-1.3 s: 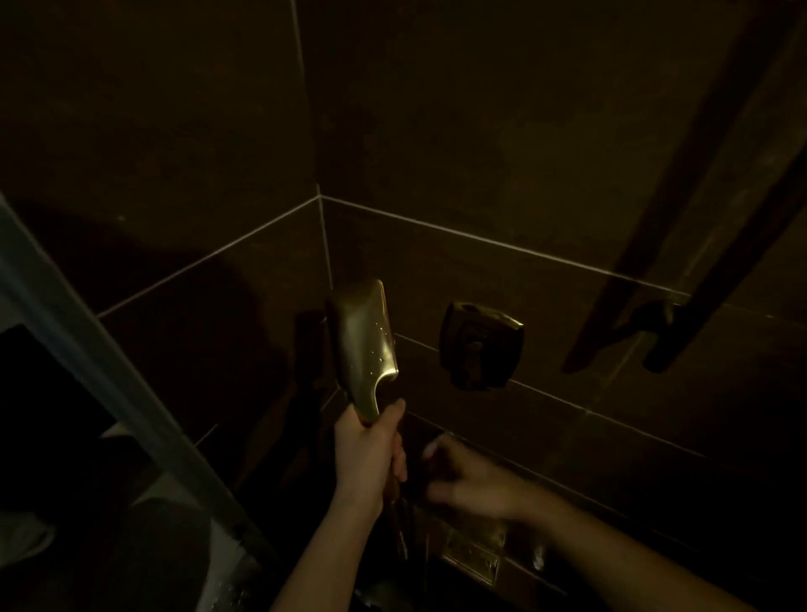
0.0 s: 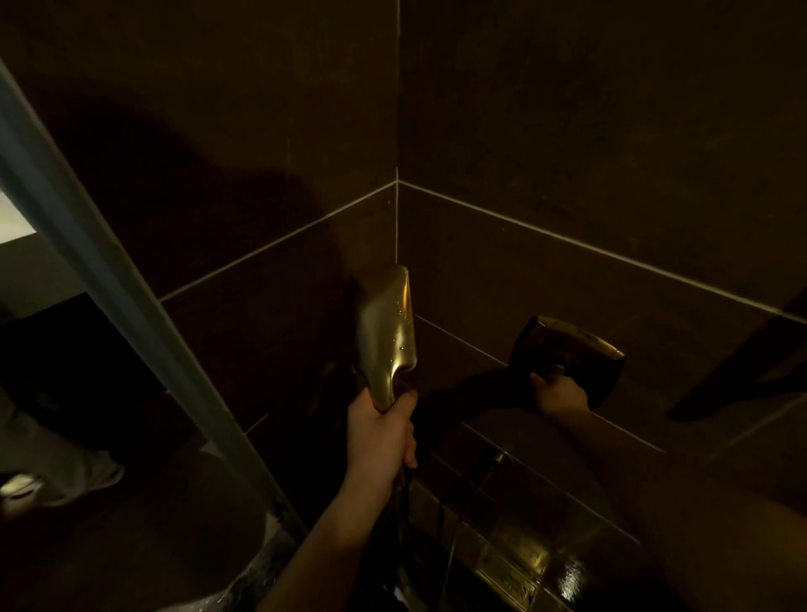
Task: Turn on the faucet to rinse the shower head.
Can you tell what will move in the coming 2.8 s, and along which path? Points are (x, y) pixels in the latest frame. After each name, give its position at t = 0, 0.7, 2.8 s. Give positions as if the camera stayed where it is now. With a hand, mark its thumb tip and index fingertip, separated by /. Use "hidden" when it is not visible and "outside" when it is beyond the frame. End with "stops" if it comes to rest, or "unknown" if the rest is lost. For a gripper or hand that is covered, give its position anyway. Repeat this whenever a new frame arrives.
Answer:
gold handheld shower head: (386, 350) (339, 369) (334, 386)
left hand: (411, 394)/(408, 389) (368, 408)/(367, 409) (353, 435)/(351, 445)
right hand: (534, 375)/(538, 388) (539, 367)/(550, 384) (550, 394)/(541, 370)

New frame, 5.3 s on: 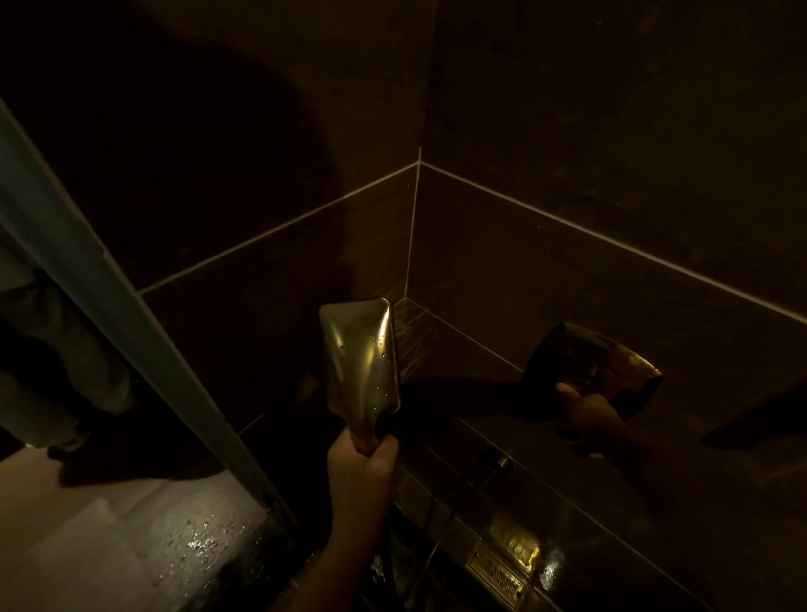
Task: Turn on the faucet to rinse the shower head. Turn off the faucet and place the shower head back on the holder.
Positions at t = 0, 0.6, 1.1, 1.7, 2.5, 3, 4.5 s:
gold handheld shower head: (361, 385) (385, 383) (392, 386) (419, 395) outside outside hidden
metal faucet lever handle: (580, 385) (582, 387) (578, 389) (579, 393) (640, 432) (640, 432) hidden
left hand: (389, 439)/(385, 446) (414, 436)/(409, 441) (421, 434)/(419, 440) (444, 447)/(442, 447) outside outside unknown
right hand: (562, 406)/(564, 388) (560, 395)/(567, 410) (559, 394)/(559, 414) (559, 401)/(563, 415) outside outside unknown

